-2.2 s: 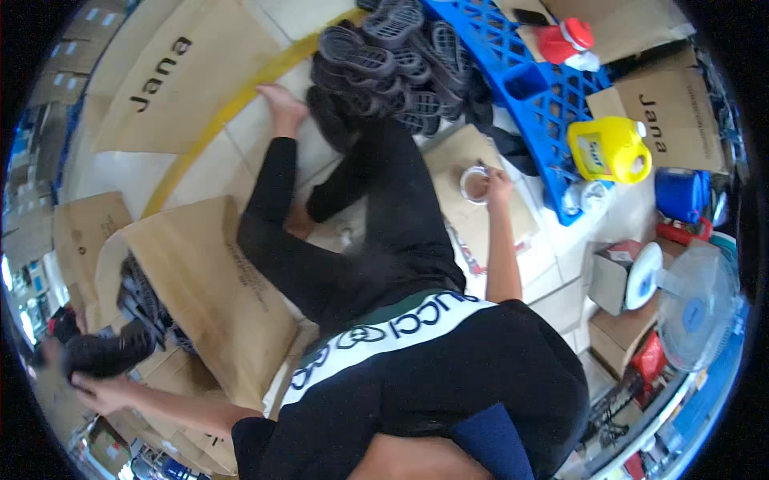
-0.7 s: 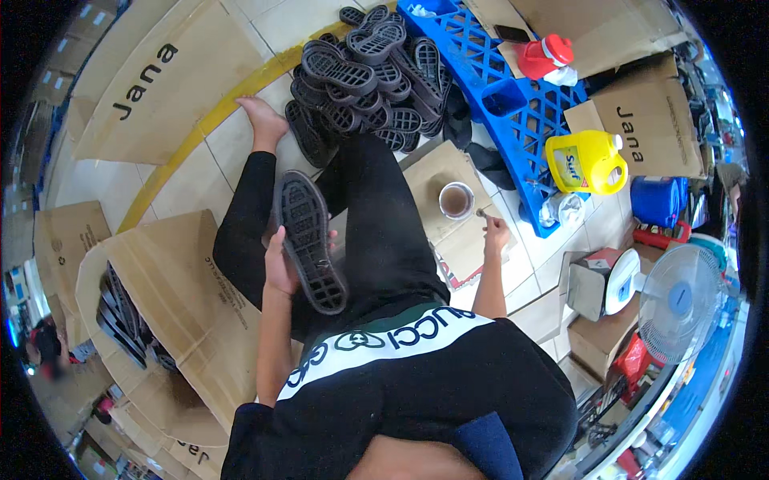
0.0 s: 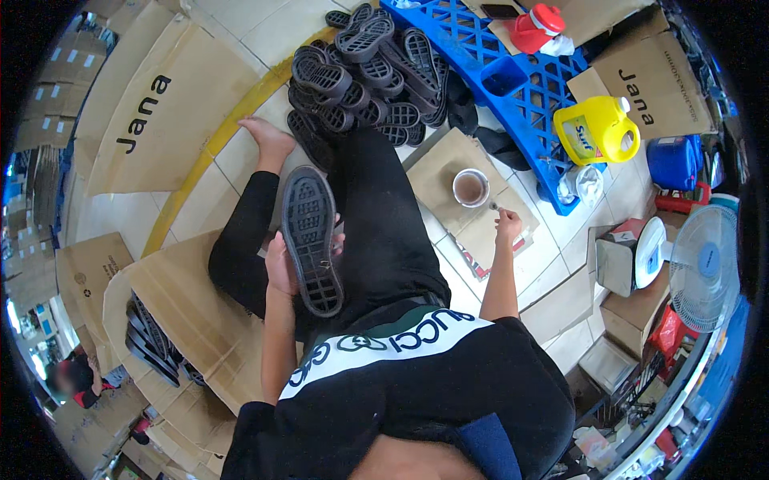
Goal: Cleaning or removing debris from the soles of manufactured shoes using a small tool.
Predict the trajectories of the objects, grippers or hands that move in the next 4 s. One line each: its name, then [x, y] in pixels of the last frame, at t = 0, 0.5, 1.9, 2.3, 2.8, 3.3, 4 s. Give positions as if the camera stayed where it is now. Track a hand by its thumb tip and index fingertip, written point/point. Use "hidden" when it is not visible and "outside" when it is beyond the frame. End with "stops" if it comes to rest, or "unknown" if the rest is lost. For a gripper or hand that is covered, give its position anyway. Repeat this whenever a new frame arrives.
small metal swab tool: [496, 209] [505, 176] [247, 256] [268, 271] [172, 188] [188, 175] [262, 254]
dark rubber shoe sole: [312, 240] [311, 249] [245, 234] [219, 242] [237, 233] [237, 234] [211, 234]
left hand: [277, 228]/[321, 210] [271, 248]/[325, 232] [212, 254]/[250, 218] [186, 258]/[216, 214] [202, 253]/[246, 211] [206, 246]/[243, 211] [187, 251]/[215, 212]
right hand: [500, 206]/[498, 209] [508, 183]/[502, 182] [252, 249]/[255, 245] [282, 263]/[276, 257] [195, 185]/[184, 184] [214, 179]/[203, 175] [285, 250]/[276, 245]

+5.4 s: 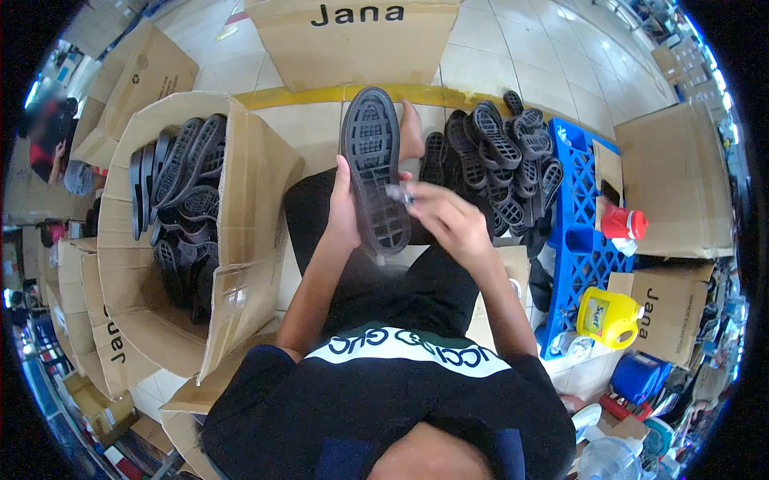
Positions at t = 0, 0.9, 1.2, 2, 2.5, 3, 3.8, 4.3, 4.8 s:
small metal swab tool: [400, 194] [455, 226] [456, 229] [520, 299] [500, 306] [498, 294] [501, 300] [502, 292] [505, 305]
dark rubber shoe sole: [375, 174] [487, 153] [515, 144] hidden hidden hidden [512, 134] stops
dark rubber shoe sole: hidden hidden hidden hidden [183, 273] [145, 291] [439, 170] [487, 288] [413, 216]
left hand: [334, 157]/[389, 156] [470, 119]/[493, 136] [502, 122]/[508, 142] [142, 189]/[139, 191] [176, 242]/[151, 246] [201, 217]/[212, 214] [391, 207]/[412, 211] [452, 253]/[464, 262] [402, 267]/[403, 241]
right hand: [414, 221]/[415, 211] [469, 236]/[464, 233] [470, 236]/[466, 233] [523, 303]/[516, 301] [500, 313]/[495, 310] [504, 300]/[498, 298] [505, 301]/[500, 303] [501, 294]/[500, 296] [509, 305]/[507, 310]

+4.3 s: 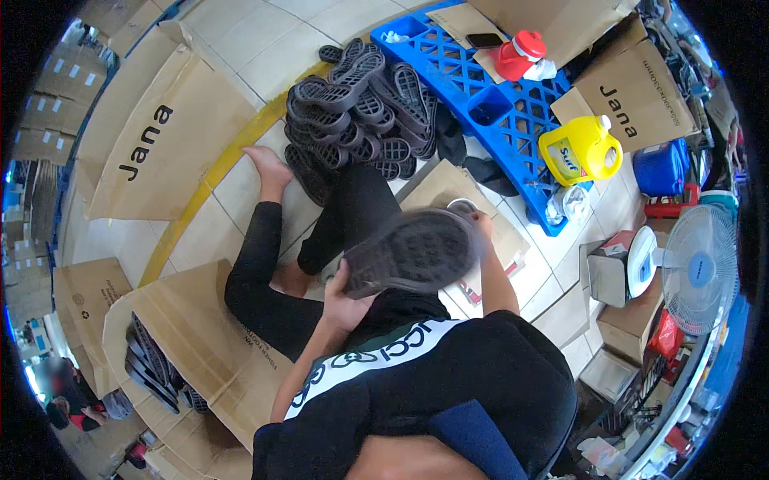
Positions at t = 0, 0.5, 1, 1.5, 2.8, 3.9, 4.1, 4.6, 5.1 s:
small metal swab tool: [466, 211] [480, 219] [486, 222] [495, 195] [242, 227] [210, 233] [199, 228] [207, 211] [245, 242]
dark rubber shoe sole: [406, 253] [296, 252] [316, 257] [320, 252] [275, 267] [253, 267] [254, 267] [256, 265] [250, 258]
left hand: [343, 258]/[366, 249] [320, 299]/[310, 274] [335, 294]/[325, 265] [336, 284]/[332, 248] [259, 291]/[288, 255] [232, 289]/[263, 253] [233, 290]/[263, 255] [234, 289]/[266, 252] [236, 278]/[250, 246]
right hand: [467, 215]/[469, 215] [483, 217]/[486, 221] [493, 220]/[497, 224] [498, 194]/[499, 200] [252, 217]/[256, 230] [233, 231]/[223, 224] [221, 227]/[209, 221] [227, 210]/[212, 207] [263, 241]/[259, 237]

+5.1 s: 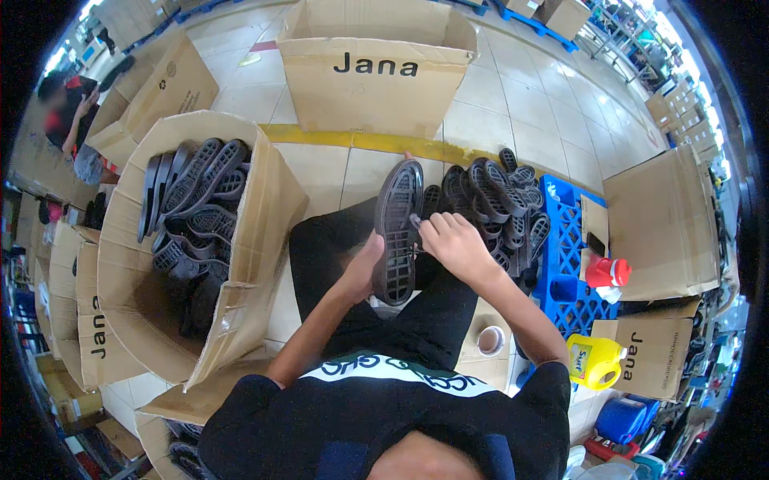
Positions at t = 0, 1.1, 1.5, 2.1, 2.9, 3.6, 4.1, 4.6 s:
small metal swab tool: [416, 222] [383, 220] [396, 285] [396, 291] [441, 264] [445, 262] [446, 265] [455, 267]
dark rubber shoe sole: [398, 233] [388, 213] [372, 216] [381, 221] [517, 203] [528, 235] [535, 203] hidden
left hand: [381, 234]/[399, 225] [360, 219]/[390, 218] [346, 215]/[383, 212] [353, 218]/[388, 218] [509, 183]/[517, 198] [521, 224]/[519, 226] [411, 220]/[414, 213] [155, 241]/[153, 239]
right hand: [427, 236]/[432, 232] [399, 245]/[397, 232] [415, 304]/[408, 293] [417, 310]/[412, 298] [450, 271]/[445, 273] [452, 270]/[447, 271] [452, 272]/[447, 273] [464, 276]/[460, 275]

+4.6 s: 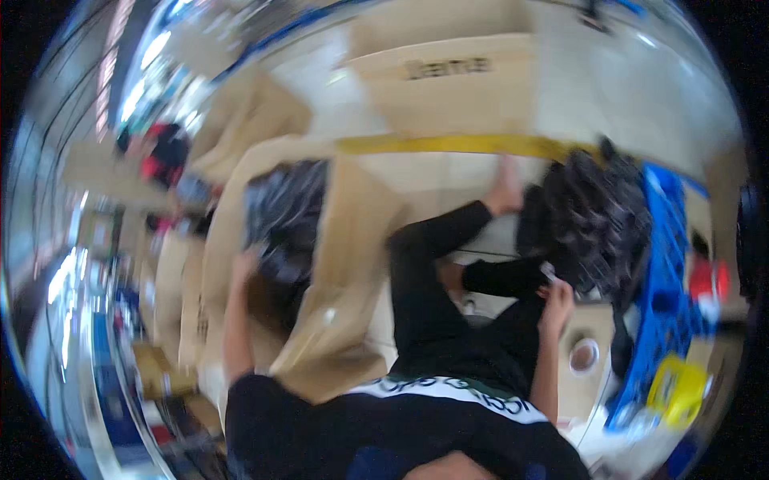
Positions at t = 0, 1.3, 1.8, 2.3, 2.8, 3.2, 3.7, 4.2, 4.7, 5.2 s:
small metal swab tool: [550, 274] [556, 272] [553, 268] [560, 273] [590, 369] [579, 361] [579, 363] [583, 378] [581, 387] [588, 370]
dark rubber shoe sole: hidden [259, 214] [240, 236] [436, 306] [437, 300] [443, 283] [446, 282] stops
left hand: [262, 248]/[261, 246] [267, 242]/[258, 240] [192, 256]/[195, 241] [417, 270]/[426, 268] [430, 279]/[459, 277] [431, 260]/[464, 265] [442, 263]/[466, 265] stops
right hand: [560, 284]/[556, 283] [564, 281]/[558, 281] [562, 275]/[556, 276] [568, 284]/[562, 282] [599, 365]/[592, 366] [581, 363]/[579, 365] [580, 364]/[579, 367] [586, 382]/[584, 383] [583, 389]/[581, 390] [595, 372]/[595, 373]

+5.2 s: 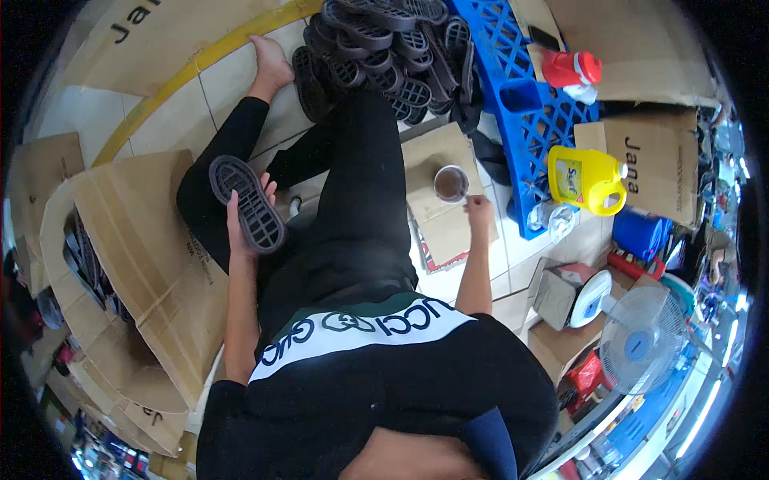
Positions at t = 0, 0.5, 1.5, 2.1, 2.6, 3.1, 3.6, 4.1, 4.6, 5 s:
small metal swab tool: [464, 194] [316, 113] [214, 119] [210, 171] [246, 225] [181, 110] [174, 101] [215, 160] [241, 210] [185, 181]
dark rubber shoe sole: [248, 204] [250, 183] [255, 176] [239, 183] [202, 178] [218, 173] [221, 172] [198, 172] [174, 173] [179, 173]
left hand: [230, 194]/[258, 178] [216, 187]/[272, 165] [222, 183]/[280, 159] [199, 181]/[262, 166] [164, 190]/[215, 150] [178, 182]/[239, 150] [181, 176]/[241, 149] [163, 180]/[213, 146] [139, 189]/[184, 142] [145, 186]/[185, 142]
right hand: [473, 193]/[473, 193] [344, 108]/[332, 117] [228, 105]/[227, 118] [217, 161]/[218, 154] [256, 216]/[255, 209] [204, 110]/[198, 99] [201, 106]/[182, 96] [244, 167]/[231, 156] [268, 208]/[259, 202] [206, 186]/[202, 174]

